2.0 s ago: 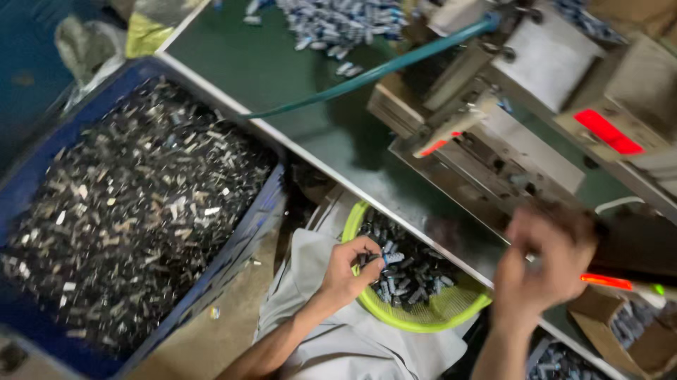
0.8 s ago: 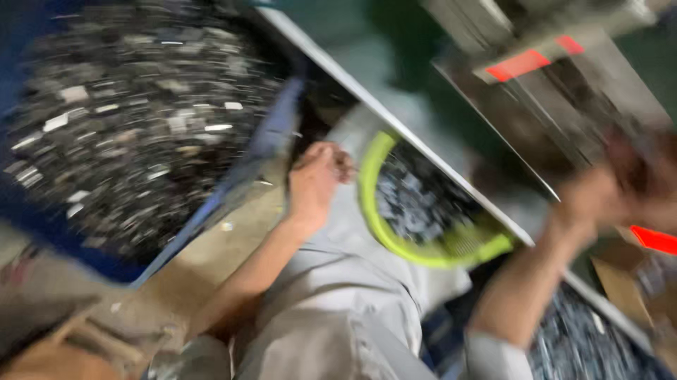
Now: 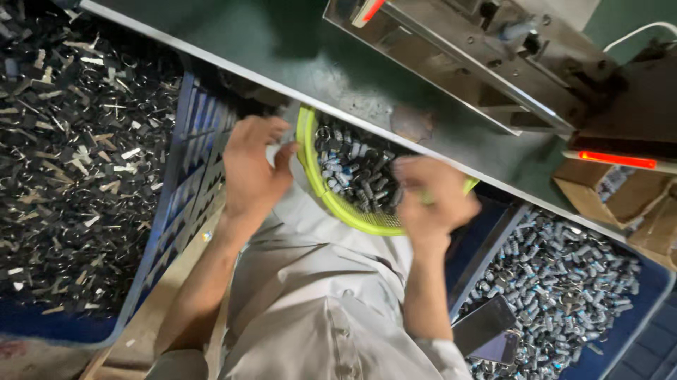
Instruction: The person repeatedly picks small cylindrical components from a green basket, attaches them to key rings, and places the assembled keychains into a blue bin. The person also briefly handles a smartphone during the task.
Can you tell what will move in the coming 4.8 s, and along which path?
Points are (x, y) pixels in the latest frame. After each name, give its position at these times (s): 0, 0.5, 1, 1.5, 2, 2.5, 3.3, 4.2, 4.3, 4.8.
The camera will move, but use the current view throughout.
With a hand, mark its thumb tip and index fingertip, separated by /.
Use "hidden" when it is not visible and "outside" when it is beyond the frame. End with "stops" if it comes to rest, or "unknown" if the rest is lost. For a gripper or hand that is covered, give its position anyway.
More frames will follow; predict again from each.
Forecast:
grey lock cylinder: hidden hidden (366, 204) (394, 206) hidden hidden hidden hidden hidden hidden
left hand: (290, 144)/(286, 130) (320, 191)/(331, 179) (352, 200)/(356, 181) (368, 215)/(379, 203) (340, 182)/(349, 181) (330, 184)/(334, 194) (287, 236)/(310, 201) (338, 203)/(338, 184) (333, 198)/(329, 185) (344, 199)/(352, 184)
right hand: (417, 171)/(407, 161) (332, 209)/(335, 191) (372, 201)/(382, 200) (393, 208)/(412, 202) (534, 80)/(550, 97) (458, 165)/(467, 147) (387, 196)/(403, 190) (393, 125)/(413, 100) (381, 179)/(403, 157) (436, 363)/(517, 370)

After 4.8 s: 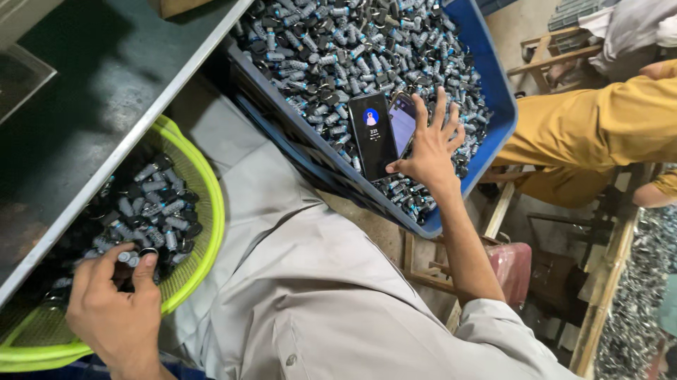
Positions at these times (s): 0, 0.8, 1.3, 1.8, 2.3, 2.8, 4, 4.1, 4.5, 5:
grey lock cylinder: hidden hidden hidden hidden hidden hidden hidden hidden (163, 263) (140, 249)
black-headed keys on ring: hidden hidden hidden hidden hidden hidden (139, 269) (142, 263) (140, 289) (129, 290)
left hand: (153, 263)/(131, 254) (142, 270)/(121, 261) (164, 263)/(120, 250) (169, 266)/(132, 257) (170, 265)/(132, 256) (164, 268)/(140, 266) (148, 273)/(128, 277) (149, 269)/(126, 274) (153, 310)/(115, 294) (130, 294)/(109, 293)
right hand: (389, 175)/(417, 99) (381, 175)/(409, 99) (381, 175)/(401, 93) (387, 177)/(407, 96) (387, 175)/(406, 96) (385, 178)/(402, 96) (367, 139)/(400, 61) (335, 135)/(359, 90) (177, 258)/(159, 251) (154, 242)/(159, 220)

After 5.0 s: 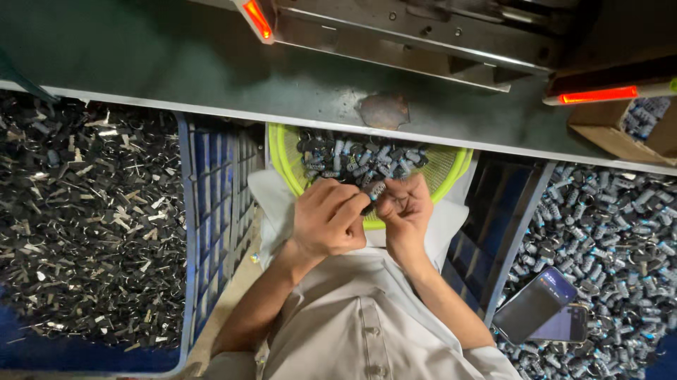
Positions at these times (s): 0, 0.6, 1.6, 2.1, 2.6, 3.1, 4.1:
green plastic basket: (368, 169) (368, 169) (368, 169) (368, 169) (370, 167) (378, 153) (385, 141)
grey lock cylinder: (377, 190) outside outside hidden hidden hidden hidden
grey lock cylinder: hidden hidden (365, 177) (376, 165) outside outside hidden
black-headed keys on ring: hidden hidden (326, 188) (281, 228) hidden hidden hidden
left hand: (356, 205)/(364, 197) (318, 186)/(329, 191) (348, 189)/(340, 178) (288, 218)/(282, 202) (330, 183)/(314, 165) (372, 140)/(351, 115) (387, 204)/(390, 201)
right hand: (381, 194)/(396, 188) (480, 16)/outside (365, 182)/(378, 168) (375, 170)/(400, 167) outside (408, 154)/(418, 151) (401, 147)/(397, 131)

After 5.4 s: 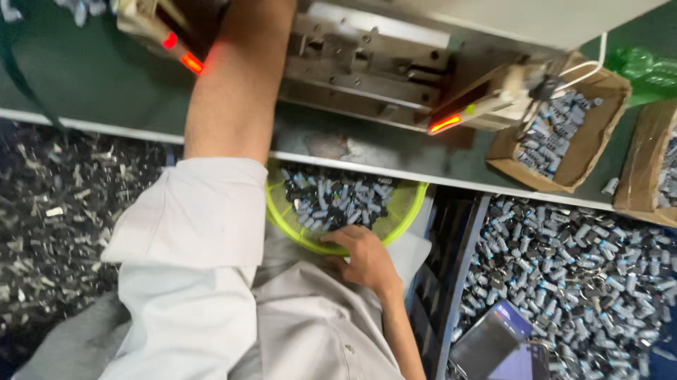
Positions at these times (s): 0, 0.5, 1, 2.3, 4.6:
green plastic basket: (344, 205) (350, 205) (355, 194) (328, 199) (328, 199)
right hand: (318, 258)/(313, 228) (323, 253)/(321, 226) (323, 248)/(320, 225) (325, 250)/(325, 233) (498, 196)/(517, 194)

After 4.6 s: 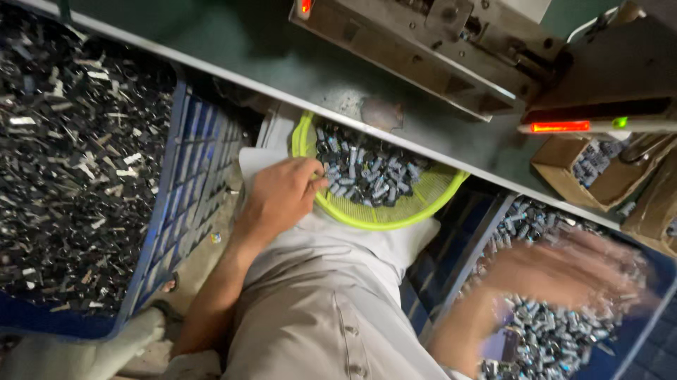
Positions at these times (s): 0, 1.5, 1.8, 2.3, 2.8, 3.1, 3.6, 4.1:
blue-tipped lock cylinder: hidden (360, 196) (359, 198) (356, 195) (403, 196) (614, 234) hidden hidden
left hand: (326, 180)/(317, 173) (351, 191)/(363, 185) (359, 197)/(363, 190) (363, 182)/(366, 196) (340, 179)/(344, 153) (318, 176)/(324, 166) (322, 184)/(321, 174) (334, 174)/(333, 180)
right hand: (596, 222)/(620, 226) (371, 187)/(362, 175) (352, 192)/(365, 193) (356, 197)/(369, 204) (407, 191)/(422, 185) (633, 233)/(635, 236) (551, 182)/(572, 182) (479, 208)/(488, 205)

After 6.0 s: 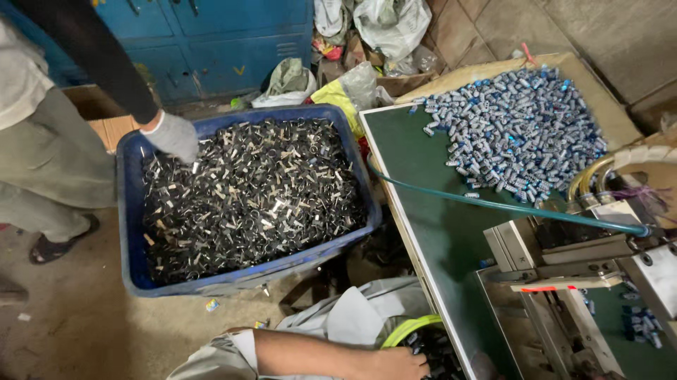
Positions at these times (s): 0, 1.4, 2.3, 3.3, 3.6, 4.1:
left hand: outside/(420, 373) outside outside (396, 373)/(398, 369) outside outside
right hand: (578, 362)/(584, 347) outside outside outside outside outside

